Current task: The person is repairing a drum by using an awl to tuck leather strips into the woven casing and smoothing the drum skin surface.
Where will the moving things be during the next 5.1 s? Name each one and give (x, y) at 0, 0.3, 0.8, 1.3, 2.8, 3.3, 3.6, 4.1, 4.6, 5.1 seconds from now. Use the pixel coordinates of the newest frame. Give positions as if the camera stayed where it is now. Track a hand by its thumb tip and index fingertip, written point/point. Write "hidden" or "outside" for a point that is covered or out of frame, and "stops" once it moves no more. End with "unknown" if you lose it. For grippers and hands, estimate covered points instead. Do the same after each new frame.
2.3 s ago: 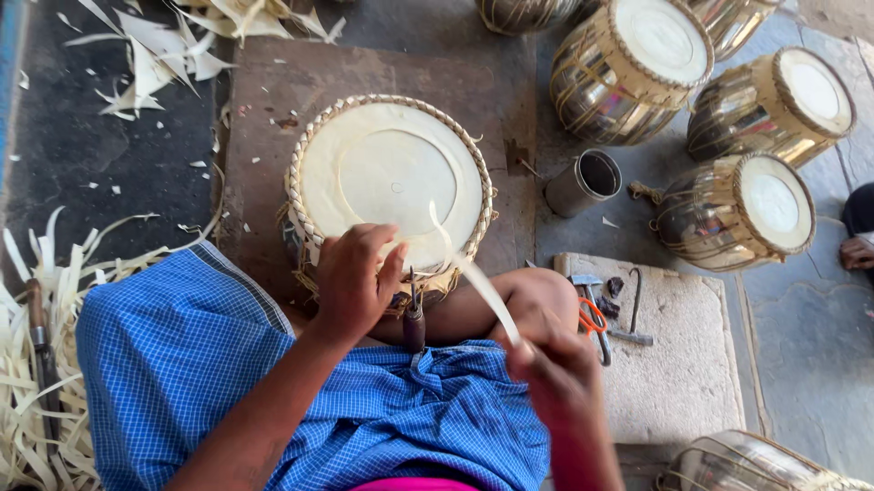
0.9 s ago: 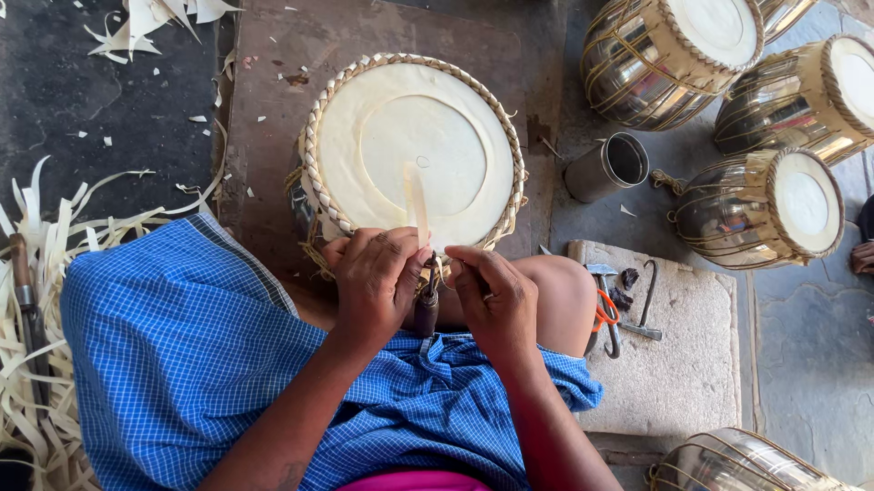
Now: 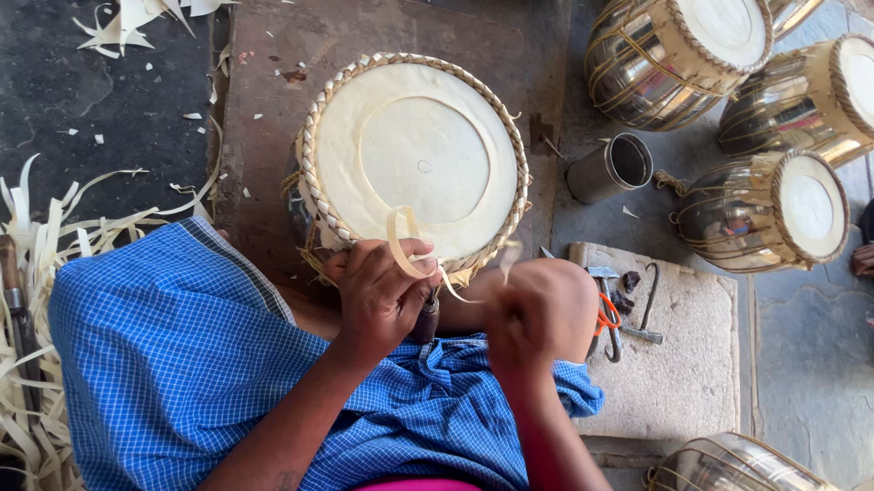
drum with cream skin and braided rim: (412, 169) (421, 155) (414, 109) (421, 166) (420, 165) (412, 135) (417, 110) (416, 98) (417, 92) (424, 136)
awl with dark wooden handle: (427, 314) (432, 301) (474, 339) (500, 422) (474, 429) (496, 401) (509, 246) (495, 255) (461, 254) (446, 311)
thin cream leather strip: (404, 245) (423, 200) (442, 206) (455, 325) (459, 303) hidden hidden hidden hidden hidden
left hand: (439, 275)/(435, 268) (445, 243)/(445, 232) (452, 107)/(442, 97) (441, 276)/(458, 263) (451, 280)/(456, 249) (454, 182)/(439, 172) (459, 160)/(444, 125) (474, 166)/(446, 124) (465, 152)/(438, 124) (456, 219)/(453, 217)
right hand: (493, 298)/(502, 292) (416, 336)/(440, 290) (460, 349)/(465, 314) (488, 427)/(464, 414) (473, 335)/(479, 307) (498, 427)/(484, 388) (503, 269)/(519, 225) (510, 261)/(499, 230) (481, 242)/(461, 212) (493, 292)/(488, 268)

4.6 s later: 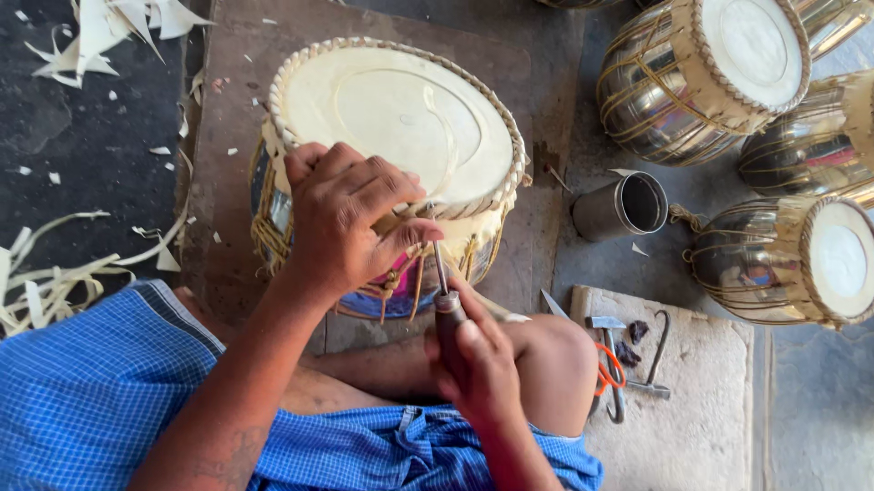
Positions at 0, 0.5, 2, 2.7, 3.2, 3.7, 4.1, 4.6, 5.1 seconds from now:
drum with cream skin and braided rim: (392, 164) (400, 216) (376, 254) (376, 252) (377, 248) (375, 247) (373, 240) (373, 247) (375, 249)
awl with dark wooden handle: (449, 318) (422, 400) stops
thin cream leather strip: hidden hidden (427, 346) (446, 332) (453, 357) (453, 365) (451, 353) (430, 334) (450, 352)
left hand: (449, 237)/(418, 198) (437, 314)/(434, 309) (417, 365)/(417, 354) (427, 393)/(424, 362) (425, 384)/(435, 365) (420, 377)/(429, 368) (415, 358)/(415, 346) (415, 355)/(408, 352) (416, 366)/(410, 363)
right hand: (468, 325)/(449, 280) (481, 382)/(477, 348) (448, 399)/(436, 349) (438, 372)/(444, 362) (433, 384)/(419, 360) (429, 388)/(415, 361) (449, 386)/(432, 354) (468, 371)/(459, 357) (452, 362)/(447, 344)

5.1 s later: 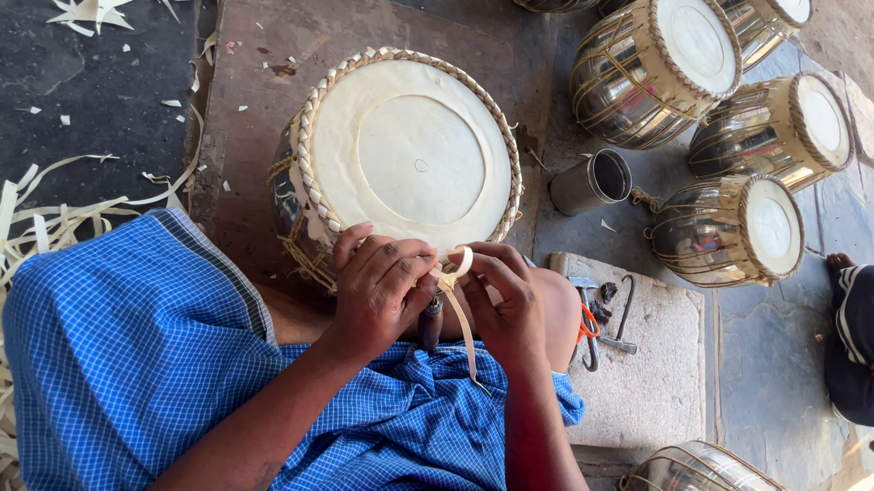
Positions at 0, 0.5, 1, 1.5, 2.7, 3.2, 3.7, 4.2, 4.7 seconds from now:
drum with cream skin and braided rim: (403, 164) (408, 161) (411, 160) (416, 161) (411, 162) (424, 133) (420, 163) (410, 161) (412, 162)
awl with dark wooden handle: (430, 322) (430, 322) (430, 322) (430, 322) (430, 322) (440, 278) (453, 459) stops
thin cream leather strip: (462, 261) (446, 250) (432, 244) (446, 263) (445, 273) (445, 277) (445, 280) (445, 283) (446, 297)
left hand: (433, 270)/(430, 264) (429, 267)/(424, 262) (422, 261)/(416, 259) (424, 270)/(420, 267) (424, 269)/(424, 270) (457, 194)/(455, 178) (441, 269)/(441, 268) (425, 283)/(437, 260) (429, 287)/(444, 260)
right hand: (461, 274)/(458, 257) (447, 268)/(447, 252) (429, 280)/(439, 251) (429, 280)/(442, 255) (459, 269)/(468, 264) (431, 276)/(438, 232) (467, 414)/(460, 397) (448, 309)/(460, 307) (451, 334)/(465, 324)

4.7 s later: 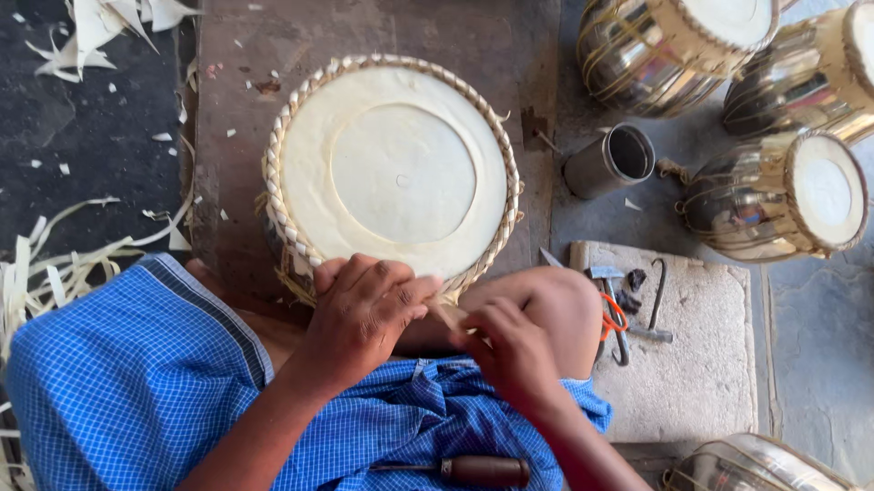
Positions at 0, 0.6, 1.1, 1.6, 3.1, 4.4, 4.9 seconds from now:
drum with cream skin and braided rim: (392, 180) (383, 183) (373, 192) (385, 188) (384, 177) stops
awl with dark wooden handle: (471, 469) (639, 400) (642, 156) (706, 187) (424, 184) stops
thin cream leather strip: (448, 316) (443, 322) (443, 322) (443, 322) (443, 322) (378, 359) (367, 350)
left hand: (425, 311)/(436, 283) (414, 283)/(410, 253) (396, 265)/(391, 247) (402, 270)/(394, 247) (374, 250)/(368, 236) (372, 312)/(377, 325) (397, 343)/(414, 318)
right hand: (462, 348)/(476, 336) (670, 415)/(656, 383) (633, 146)/(650, 134) (793, 146)/(760, 154) (506, 174)/(480, 166) (423, 356)/(414, 369) (411, 361)/(404, 349)

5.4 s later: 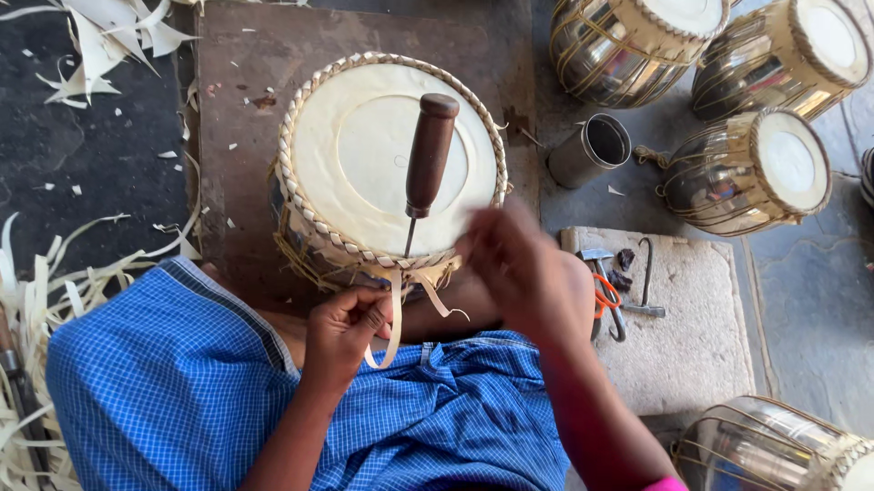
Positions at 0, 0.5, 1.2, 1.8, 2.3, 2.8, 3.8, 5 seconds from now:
awl with dark wooden handle: (426, 166) (394, 141) (401, 179) (487, 105) (443, 411) (443, 411) (443, 411) (662, 130)
thin cream leather strip: (391, 334) (387, 336) (397, 329) (407, 305) (407, 305) (461, 189) (416, 170) (416, 170)
left hand: (393, 308)/(399, 297) (385, 297)/(385, 289) (401, 287)/(387, 293) (407, 276)/(432, 263) (401, 264)/(417, 226) (391, 286)/(402, 224) (400, 265)/(389, 219) (397, 263)/(396, 236)
right hand: (467, 255)/(480, 233) (367, 114)/(370, 99) (373, 126)/(375, 116) (537, 24)/(491, 35) (438, 349)/(423, 323) (526, 130)/(520, 134) (513, 185)/(517, 186) (662, 136)/(692, 115)

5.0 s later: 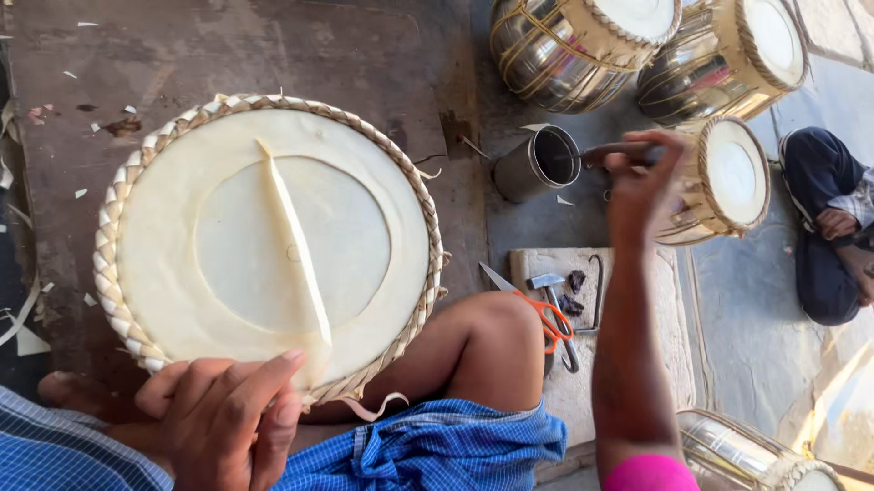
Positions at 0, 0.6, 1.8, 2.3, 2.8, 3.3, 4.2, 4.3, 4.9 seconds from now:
drum with cream skin and braided rim: (269, 252) (275, 248) (270, 250) (286, 240) (295, 235) stops
awl with dark wooden handle: (615, 157) (639, 169) (262, 316) (294, 281) stops
thin cream leather strip: (371, 411) (371, 411) (371, 411) (371, 411) (332, 390) (320, 403) (321, 404) (323, 406) (323, 426)
left hand: (295, 389)/(291, 353) (307, 387)/(308, 345) (291, 349)/(274, 303) (284, 326)/(294, 295) (277, 300)/(279, 270) (330, 380)/(331, 387) (317, 393)/(328, 383) (325, 392)/(333, 382) (342, 383)/(350, 356)
right hand: (613, 157)/(645, 138) (671, 163)/(669, 157) (208, 205)/(196, 246) (424, 239)/(412, 246) (341, 384)/(346, 384) (326, 417)/(317, 425) (364, 408)/(352, 401) (360, 415)/(350, 407) (363, 404)/(360, 377)

